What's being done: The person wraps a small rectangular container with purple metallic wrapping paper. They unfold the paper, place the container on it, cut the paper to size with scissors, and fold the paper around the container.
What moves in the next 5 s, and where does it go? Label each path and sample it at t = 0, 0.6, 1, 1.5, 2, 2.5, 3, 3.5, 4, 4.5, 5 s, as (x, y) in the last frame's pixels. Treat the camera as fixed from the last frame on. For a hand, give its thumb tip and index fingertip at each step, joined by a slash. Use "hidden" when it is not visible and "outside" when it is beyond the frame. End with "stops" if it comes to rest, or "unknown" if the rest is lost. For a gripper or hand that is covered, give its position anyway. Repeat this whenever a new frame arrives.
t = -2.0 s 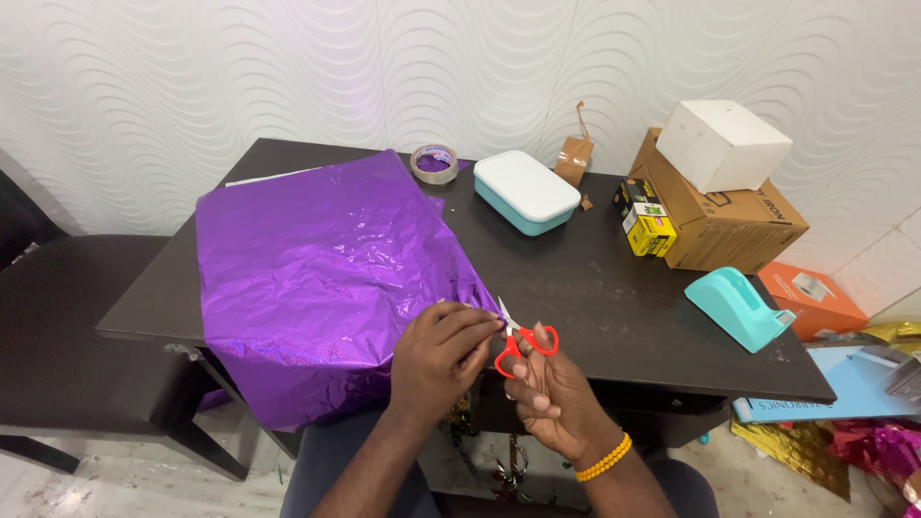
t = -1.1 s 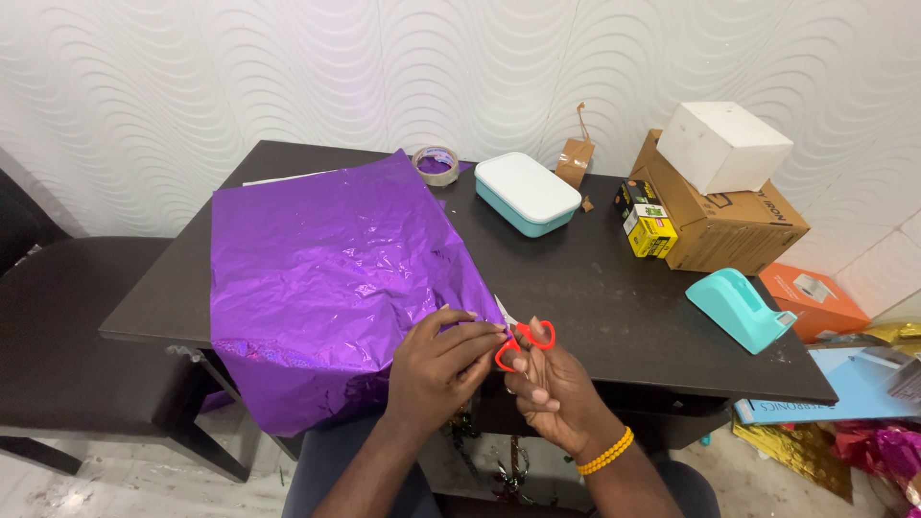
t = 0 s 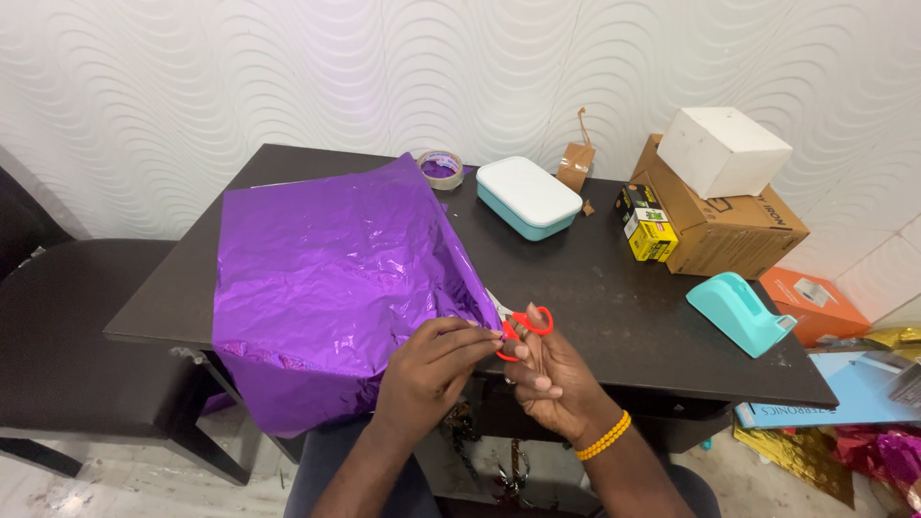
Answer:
red-handled scissors: (512, 321) (510, 314) (509, 313) (503, 320) (505, 317) (505, 313) (499, 303) (493, 279) (491, 274) (489, 267) (492, 262)
left hand: (476, 360)/(496, 339) (474, 367)/(490, 349) (474, 373)/(490, 353) (477, 372)/(489, 350) (478, 378)/(490, 361) (484, 388)/(495, 370) (475, 382)/(489, 367) (473, 357)/(484, 347) stops
right hand: (540, 307)/(506, 326) (536, 301)/(507, 323) (535, 300)/(506, 322) (532, 310)/(513, 338) (531, 307)/(510, 336) (531, 303)/(506, 330) (523, 292)/(502, 319) (514, 266)/(499, 296) (510, 263)/(490, 289) (507, 254)/(490, 280) (511, 249)/(492, 274)

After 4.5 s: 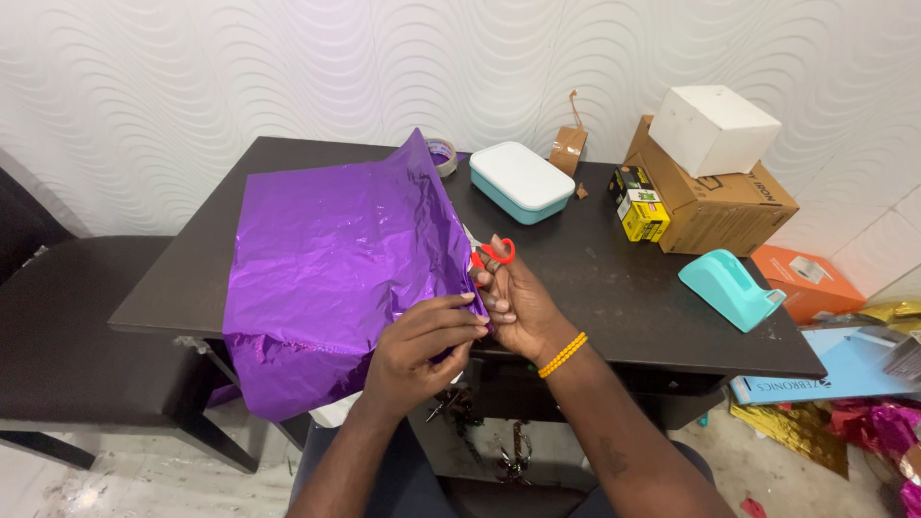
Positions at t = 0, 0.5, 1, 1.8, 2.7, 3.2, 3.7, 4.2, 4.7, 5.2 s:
red-handled scissors: (484, 252) (486, 246) (485, 245) (482, 242) (480, 232) (480, 226) (482, 220) (485, 219) stops
large purple metallic wrapping sheet: (345, 273) (349, 272) (353, 274) (355, 274) (357, 274) (358, 275) (361, 274) (366, 275) (371, 278) (374, 278)
left hand: (470, 341)/(480, 331) (471, 342)/(481, 332) (472, 345)/(482, 338) (472, 349)/(482, 343) (467, 352)/(478, 345) (469, 355)/(480, 348) (470, 352)/(481, 348) (471, 356)/(484, 352) (476, 365)/(487, 360) (475, 374)/(489, 368)
right hand: (501, 238)/(484, 265) (505, 233)/(486, 258) (506, 233)/(488, 257) (498, 226)/(485, 252) (491, 217)/(482, 241) (491, 209)/(483, 235) (493, 206)/(478, 229) (496, 204)/(479, 228) (499, 202)/(486, 228) (499, 202)/(489, 227)

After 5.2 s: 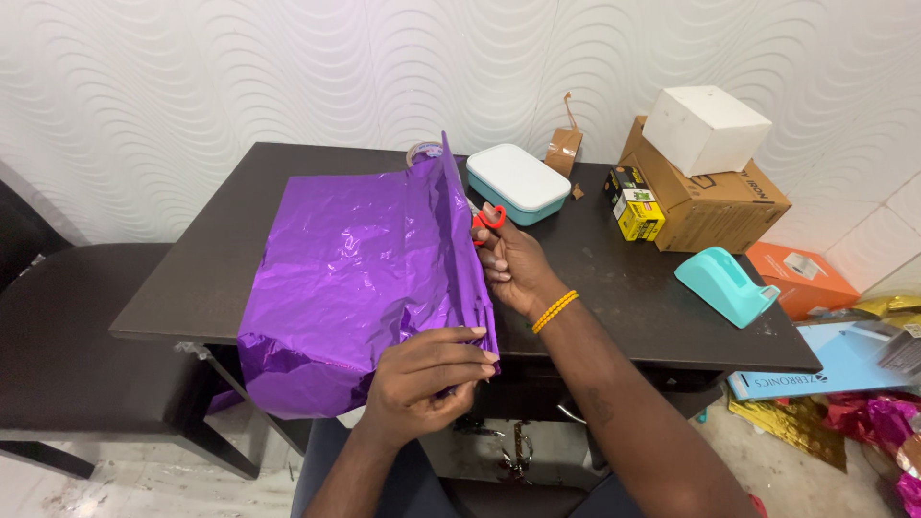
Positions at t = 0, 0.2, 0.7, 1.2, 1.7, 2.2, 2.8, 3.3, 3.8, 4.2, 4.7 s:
red-handled scissors: (484, 219) (487, 215) (490, 208) (494, 202) (493, 199) (500, 194) (508, 196) (512, 193) (514, 191) (518, 190) (524, 187)
large purple metallic wrapping sheet: (370, 282) (371, 283) (373, 284) (376, 284) (380, 286) (381, 285) (386, 286) (389, 287) (393, 288) (396, 287) (400, 288)
left hand: (473, 375)/(487, 369) (472, 378)/(486, 371) (471, 389)/(483, 382) (471, 393)/(483, 390) (469, 403)/(484, 398) (471, 404)/(485, 400) (474, 404)/(486, 400) (479, 404)/(492, 404) (479, 412)/(492, 409) (478, 415)/(491, 411) (473, 423)/(489, 420)
right hand: (493, 204)/(484, 229) (495, 203)/(483, 226) (501, 196)/(488, 220) (502, 190)/(492, 215) (502, 186)/(494, 210) (508, 180)/(492, 205) (514, 184)/(499, 207) (516, 182)/(500, 205) (518, 180)/(505, 203) (522, 179)/(509, 205) (528, 177)/(514, 199)

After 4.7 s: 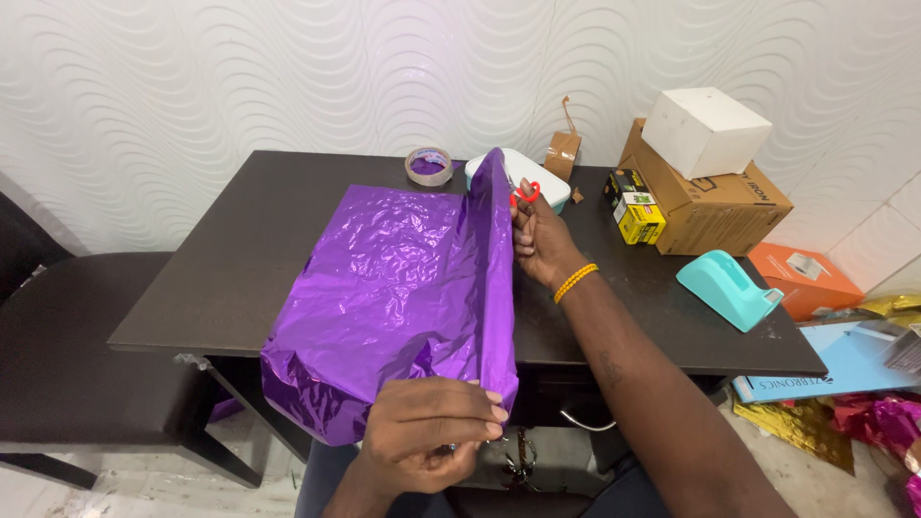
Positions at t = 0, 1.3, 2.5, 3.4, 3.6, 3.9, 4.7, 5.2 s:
red-handled scissors: (522, 193) (529, 191) (545, 186) (592, 243) stops
large purple metallic wrapping sheet: (401, 296) (390, 293) (394, 297) (391, 289) (384, 290) (381, 290) (309, 295) (278, 274)
smaller purple and silver wrapping paper piece: hidden hidden hidden hidden hidden (493, 256) (497, 259) (557, 233)
left hand: (476, 430)/(492, 427) (421, 415)/(433, 409) (413, 421)/(424, 416) (513, 368)/(514, 332) (509, 374)/(504, 334) (498, 356)/(501, 330) (435, 312)/(424, 293) (467, 259)/(430, 224)
right hand: (526, 182)/(512, 205) (534, 179)/(521, 202) (541, 176)/(537, 197) (609, 245)/(612, 243) (611, 242)/(614, 243) (528, 263)/(538, 236) (545, 245)/(528, 209) (628, 202)/(619, 173)

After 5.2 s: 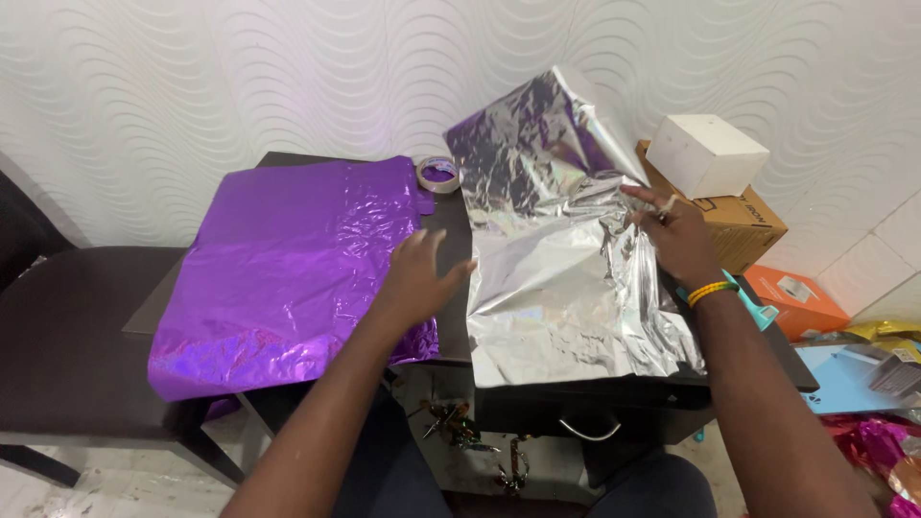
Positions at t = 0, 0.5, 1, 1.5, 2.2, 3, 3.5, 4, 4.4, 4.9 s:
smaller purple and silver wrapping paper piece: (561, 245) (552, 231) (552, 221) (562, 219) (577, 269) (594, 270) (885, 250) outside outside (887, 382)
left hand: (473, 265)/(438, 229) (478, 228)/(472, 227) (465, 200)/(472, 199) (468, 187)/(472, 180) (490, 200)/(513, 176) (506, 201)/(533, 192) (802, 119)/(804, 107) outside outside/(894, 381) outside/(885, 376)
right hand: (631, 219)/(624, 190) (629, 224)/(641, 183) (646, 216)/(645, 198) (661, 241)/(668, 218) (666, 196)/(656, 191) (712, 234)/(703, 232) outside outside outside (895, 452)/(879, 439)

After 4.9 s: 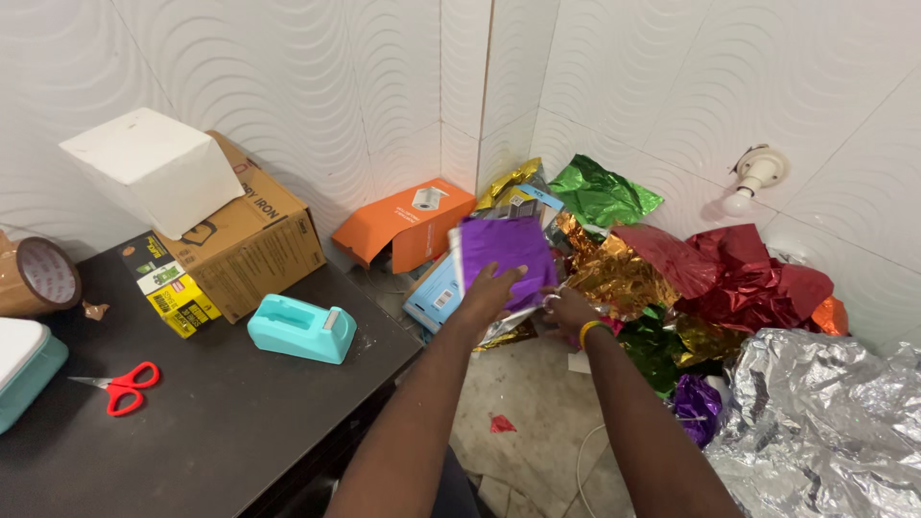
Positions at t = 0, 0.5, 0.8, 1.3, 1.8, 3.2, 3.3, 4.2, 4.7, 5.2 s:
smaller purple and silver wrapping paper piece: (504, 262) (474, 287) (245, 491) stops
left hand: (524, 270)/(496, 263) (515, 261)/(494, 253) (450, 209)/(450, 192) outside outside outside outside unknown
right hand: (547, 300)/(538, 293) (506, 284)/(511, 281) (457, 220)/(455, 213) outside outside outside outside outside outside outside

